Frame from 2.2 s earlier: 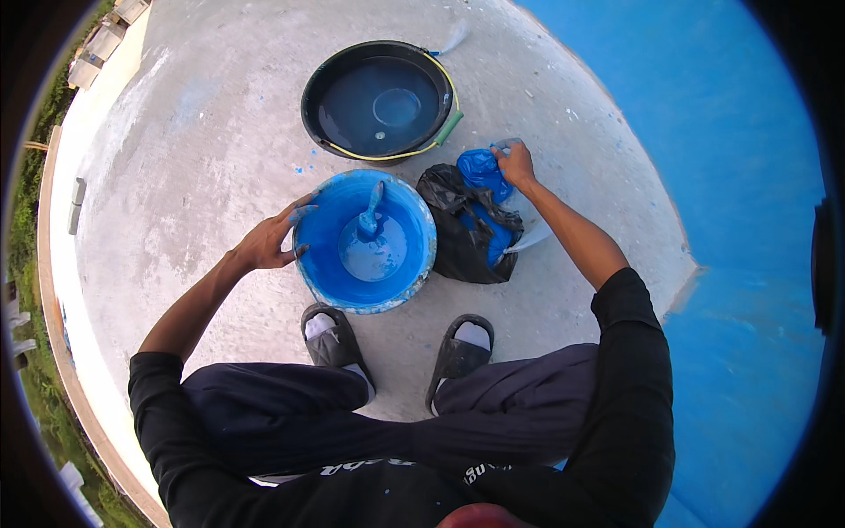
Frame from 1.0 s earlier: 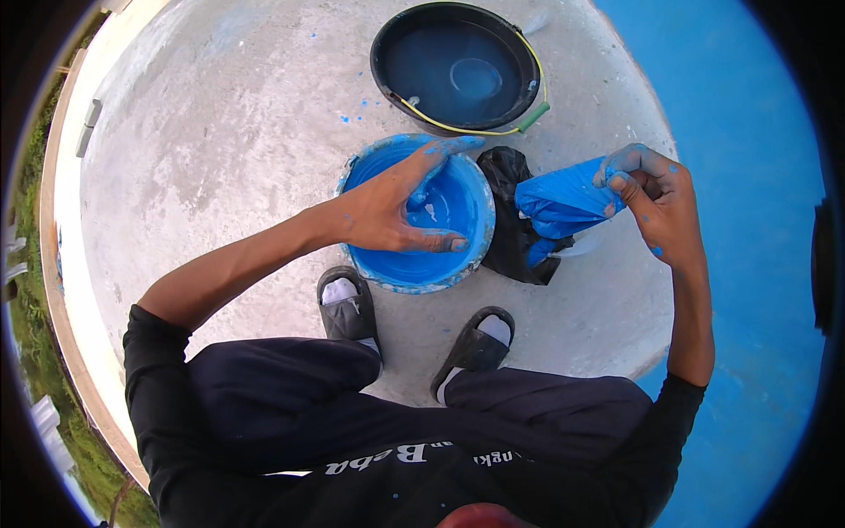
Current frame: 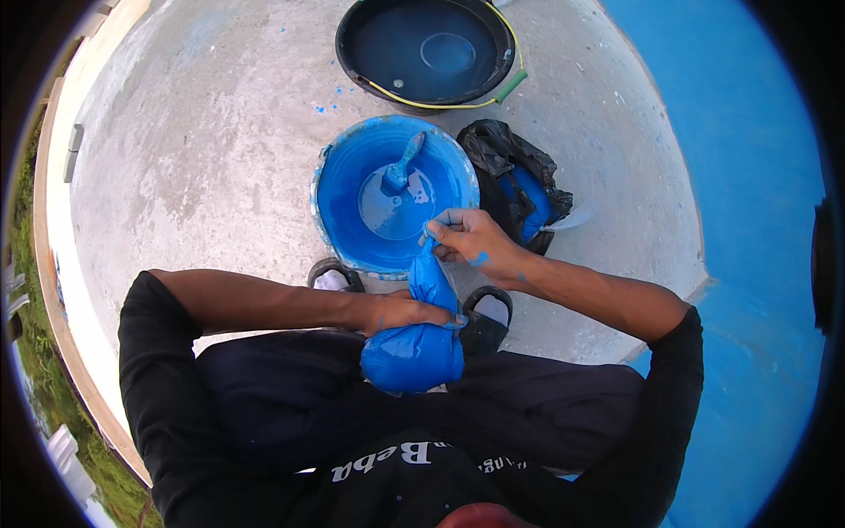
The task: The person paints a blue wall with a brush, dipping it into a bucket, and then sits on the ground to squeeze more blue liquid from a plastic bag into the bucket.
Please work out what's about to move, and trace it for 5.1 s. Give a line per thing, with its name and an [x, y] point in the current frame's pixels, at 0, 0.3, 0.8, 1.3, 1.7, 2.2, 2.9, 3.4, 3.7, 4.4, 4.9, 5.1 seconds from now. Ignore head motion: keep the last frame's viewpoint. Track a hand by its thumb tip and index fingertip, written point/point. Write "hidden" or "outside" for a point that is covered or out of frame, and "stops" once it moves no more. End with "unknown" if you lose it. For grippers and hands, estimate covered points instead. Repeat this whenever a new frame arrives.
plastic bag of blue paint: [416, 337] [408, 332] [385, 327] [381, 325] [382, 324] [383, 325] [382, 331] [382, 332] [381, 333] [386, 338] stops
left hand: [460, 324]/[458, 323] [446, 310]/[449, 317] [421, 301]/[419, 317] [412, 298]/[418, 314] [411, 298]/[418, 315] [406, 312]/[418, 315] [413, 313]/[421, 322] [393, 350]/[417, 329] [394, 349]/[416, 332] [414, 339]/[424, 328] [416, 338]/[424, 328] [403, 352]/[421, 333]
right hand: [428, 227]/[426, 240] [419, 234]/[419, 249] [417, 260]/[417, 268] [413, 267]/[414, 285] [414, 270]/[413, 286] [411, 275]/[413, 287] [412, 287]/[418, 297] [414, 291]/[429, 301] [413, 291]/[421, 300] [414, 265]/[417, 275] [417, 252]/[422, 262] [417, 256]/[420, 270]

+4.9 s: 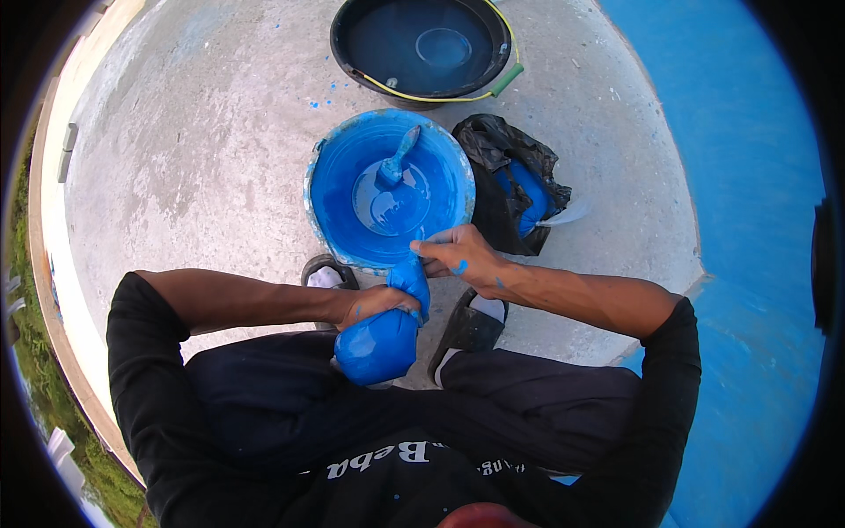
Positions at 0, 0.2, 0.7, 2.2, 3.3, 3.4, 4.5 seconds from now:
left hand: [412, 335]/[420, 324] [399, 349]/[417, 329] [413, 331]/[421, 321] [412, 323]/[415, 321] [412, 312]/[416, 320] [412, 312]/[416, 320] [419, 305]/[423, 306]
right hand: [413, 247]/[417, 257] [412, 250]/[416, 265] [414, 245]/[419, 254] [414, 253]/[415, 262] [409, 253]/[412, 260] [409, 253]/[412, 260] [388, 248]/[396, 255]

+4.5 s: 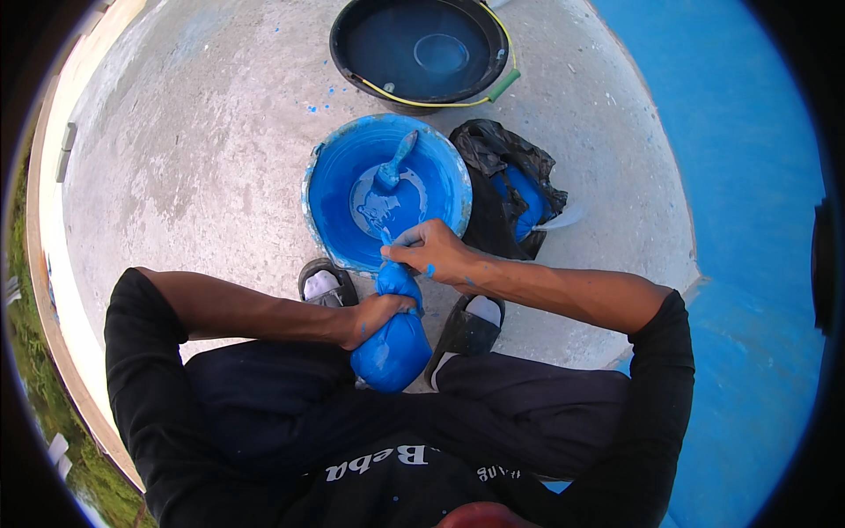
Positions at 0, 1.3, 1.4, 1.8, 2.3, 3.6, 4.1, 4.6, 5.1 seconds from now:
plastic bag of blue paint: [392, 338] [392, 316] [394, 309] [402, 291] [408, 290] [409, 288] [405, 290] stops
left hand: [415, 309]/[419, 310] [419, 315]/[410, 297] [416, 319]/[405, 301] [405, 302]/[398, 299] [407, 302]/[402, 300] [406, 306]/[397, 296] [397, 319]/[395, 279] [377, 308]/[347, 301] [348, 154]/[331, 124]
right hand: [385, 253]/[392, 260] [400, 253]/[409, 264] [400, 257]/[409, 268] [401, 267]/[409, 279] [400, 264]/[410, 274] [407, 263]/[418, 279] [412, 267]/[424, 280] stops

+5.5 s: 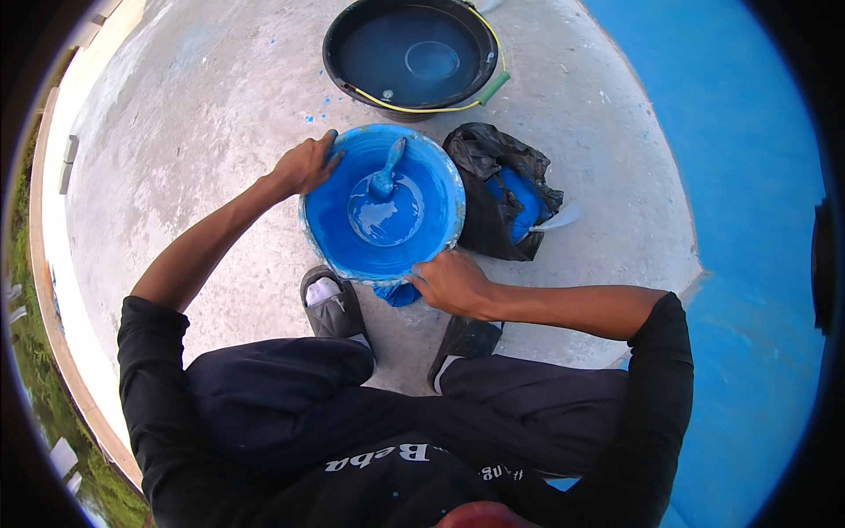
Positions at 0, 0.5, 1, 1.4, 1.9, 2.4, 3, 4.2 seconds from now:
clear plastic cup: [432, 61] [432, 61] [432, 61] [432, 61] [425, 64] [442, 61] [393, 73] [335, 225]
left hand: [342, 152]/[329, 133] [346, 153]/[332, 133] [346, 153]/[333, 134] [346, 155]/[333, 138] [346, 152]/[334, 136] [342, 148]/[332, 135] [387, 128]/[365, 74] [338, 254]/[345, 202]
right hand: [414, 280]/[428, 283] [432, 314]/[445, 300] [459, 91]/[465, 88] [449, 62]/[468, 62] [450, 57]/[457, 60] [479, 52]/[474, 57] [447, 58]/[439, 64] [411, 174]/[406, 167]

